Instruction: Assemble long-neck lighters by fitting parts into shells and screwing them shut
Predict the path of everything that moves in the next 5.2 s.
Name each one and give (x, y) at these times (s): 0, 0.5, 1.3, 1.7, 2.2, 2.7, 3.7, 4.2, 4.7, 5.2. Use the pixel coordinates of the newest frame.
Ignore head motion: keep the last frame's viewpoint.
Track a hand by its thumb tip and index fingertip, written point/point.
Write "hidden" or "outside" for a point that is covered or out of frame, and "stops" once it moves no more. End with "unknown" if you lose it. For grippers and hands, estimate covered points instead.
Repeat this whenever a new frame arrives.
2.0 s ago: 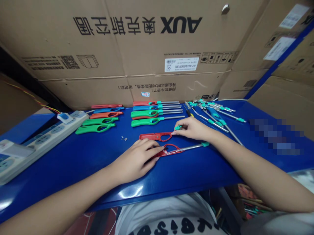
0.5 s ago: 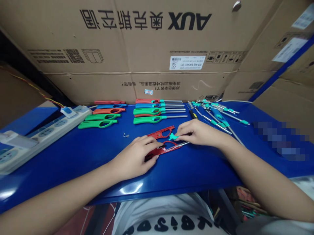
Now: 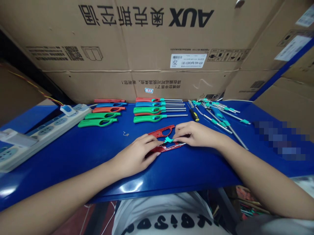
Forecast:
teal plastic trigger: (168, 140) (167, 143) (166, 144) stops
right hand: (175, 140)/(173, 143) (174, 142)/(171, 145) (173, 143)/(171, 148) (171, 145)/(170, 148) (173, 144)/(171, 148) (173, 145)/(172, 148) (173, 144)/(169, 145) (172, 145)/(170, 147) (172, 143)/(168, 144) (171, 144)/(167, 146)

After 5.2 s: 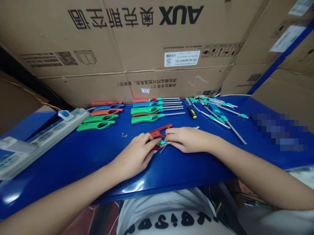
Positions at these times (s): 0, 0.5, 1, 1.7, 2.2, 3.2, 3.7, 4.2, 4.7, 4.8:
left hand: (156, 149)/(164, 141) (156, 150)/(164, 140) (156, 150)/(162, 139) (155, 149)/(160, 137) (155, 149)/(160, 138) (160, 149)/(159, 144) (156, 146)/(156, 146) (158, 146)/(162, 142) stops
right hand: (169, 143)/(166, 144) (168, 141)/(166, 143) (169, 144)/(165, 140) (167, 141)/(168, 143) (168, 142)/(169, 143) (164, 145)/(164, 142) (165, 144)/(162, 140) (164, 145)/(159, 140) (162, 144)/(163, 141) (162, 146)/(163, 143)

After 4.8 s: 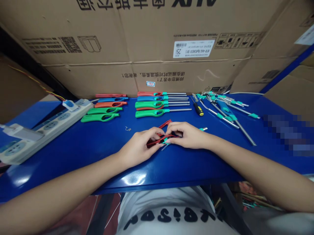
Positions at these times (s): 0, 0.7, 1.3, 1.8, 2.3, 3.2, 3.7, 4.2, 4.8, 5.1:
red lighter body with metal neck: (158, 140) (157, 145) (157, 144) (160, 139) (160, 133) (161, 136) (161, 136) (158, 138) stops
left hand: (163, 144)/(165, 137) (165, 151)/(162, 146) (149, 149)/(162, 146) (152, 138)/(164, 137) (156, 141)/(163, 134) (155, 138)/(160, 134) (157, 138)/(161, 136) (162, 144)/(164, 135) (161, 139)/(158, 138) (161, 139)/(159, 138)
right hand: (166, 142)/(167, 139) (166, 148)/(169, 146) (163, 148)/(166, 145) (165, 139)/(168, 136) (164, 135)/(169, 135) (162, 137)/(167, 137) (162, 140)/(168, 138) (163, 141)/(168, 140) (178, 138)/(176, 136) (171, 142)/(170, 135)

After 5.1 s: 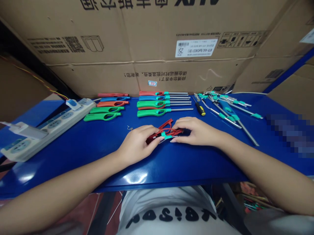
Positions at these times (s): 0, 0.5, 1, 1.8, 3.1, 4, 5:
teal plastic trigger: (166, 136) (166, 135) (166, 135) (166, 136) (163, 137) (165, 140) (174, 136)
left hand: (163, 138)/(161, 137) (164, 137)/(161, 136) (164, 137)/(162, 136) (164, 137)/(162, 137) (161, 138)/(164, 133) (162, 141)/(166, 133) (162, 143)/(167, 136)
right hand: (173, 141)/(172, 135) (171, 138)/(174, 135) (171, 138)/(173, 135) (171, 138)/(175, 134) (184, 134)/(184, 135) (177, 140)/(175, 137) (182, 138)/(185, 136)

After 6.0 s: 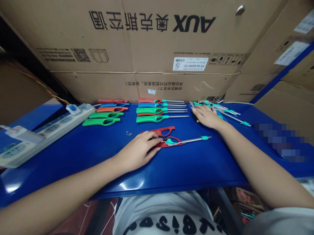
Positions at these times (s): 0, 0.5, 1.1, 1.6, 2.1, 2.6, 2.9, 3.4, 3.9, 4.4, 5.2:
small piezo igniter with wire: hidden hidden hidden (162, 132) (156, 134) (157, 136) (158, 138) (160, 137) (158, 138) (162, 140) (163, 142)
left hand: (159, 147)/(164, 143) (158, 145)/(163, 142) (160, 146)/(164, 140) (160, 137)/(164, 136) (161, 138)/(158, 136) (163, 140)/(158, 141) (163, 142)/(158, 142) (162, 140)/(160, 141) (158, 133)/(157, 145) (162, 140)/(163, 145) (162, 142)/(164, 147)
right hand: (193, 110)/(190, 109) (196, 108)/(196, 112) (203, 109)/(200, 104) (168, 136)/(163, 133) (166, 147)/(162, 141) (170, 146)/(167, 144) (167, 143)/(169, 144) (168, 139)/(171, 137) (167, 142)/(167, 142) stops

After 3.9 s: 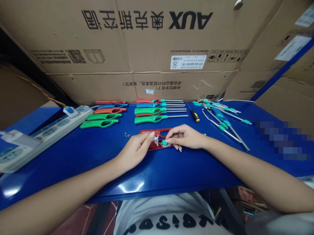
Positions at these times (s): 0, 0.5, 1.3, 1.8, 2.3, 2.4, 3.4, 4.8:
small piezo igniter with wire: (156, 139) (161, 141) (162, 143) stops
left hand: (156, 134)/(156, 146) (160, 141)/(162, 146) (161, 143)/(163, 148) (162, 144)/(163, 149) stops

